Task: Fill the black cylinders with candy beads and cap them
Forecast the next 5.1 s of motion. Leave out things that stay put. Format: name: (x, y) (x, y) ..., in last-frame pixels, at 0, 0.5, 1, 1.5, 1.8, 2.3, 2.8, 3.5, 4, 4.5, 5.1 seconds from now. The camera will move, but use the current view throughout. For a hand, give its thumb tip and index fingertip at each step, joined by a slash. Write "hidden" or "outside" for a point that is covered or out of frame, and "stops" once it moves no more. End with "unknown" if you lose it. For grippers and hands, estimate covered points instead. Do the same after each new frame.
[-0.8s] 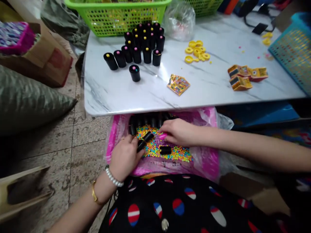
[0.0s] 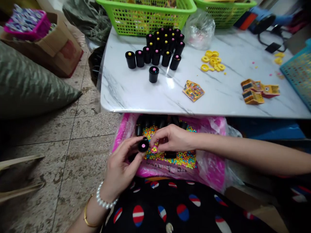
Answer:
black cylinder: (143, 146) (157, 146) (154, 143) (141, 82) (143, 77) stops
black cylinder: hidden hidden hidden (142, 143) (142, 143) (142, 138) (145, 139) (155, 138) (141, 127) (124, 91) (130, 85)
black cylinder: hidden hidden hidden (131, 155) (131, 155) (131, 155) (131, 155) (131, 155) (131, 155) (131, 155) (138, 149)
small pink scoop: (154, 149) (162, 145) (160, 136) (168, 139) (179, 138) (167, 143) (154, 149) (158, 141) (161, 136) (154, 142) (146, 148)
left hand: (142, 154)/(143, 140) (156, 150)/(159, 140) (153, 148)/(155, 138) (142, 85)/(140, 79) (150, 119)/(145, 113) (139, 142)/(141, 138) (143, 142)/(147, 136) (158, 144)/(160, 135) (142, 134)/(141, 121) (125, 94)/(120, 86) (135, 150)/(140, 144)
right hand: (157, 150)/(151, 148) (168, 143)/(162, 142) (171, 146)/(160, 144) (170, 140)/(164, 134) (179, 138)/(176, 137) (150, 152)/(149, 153) (156, 153)/(152, 149) (168, 139)/(163, 137) (162, 136)/(161, 134) unknown

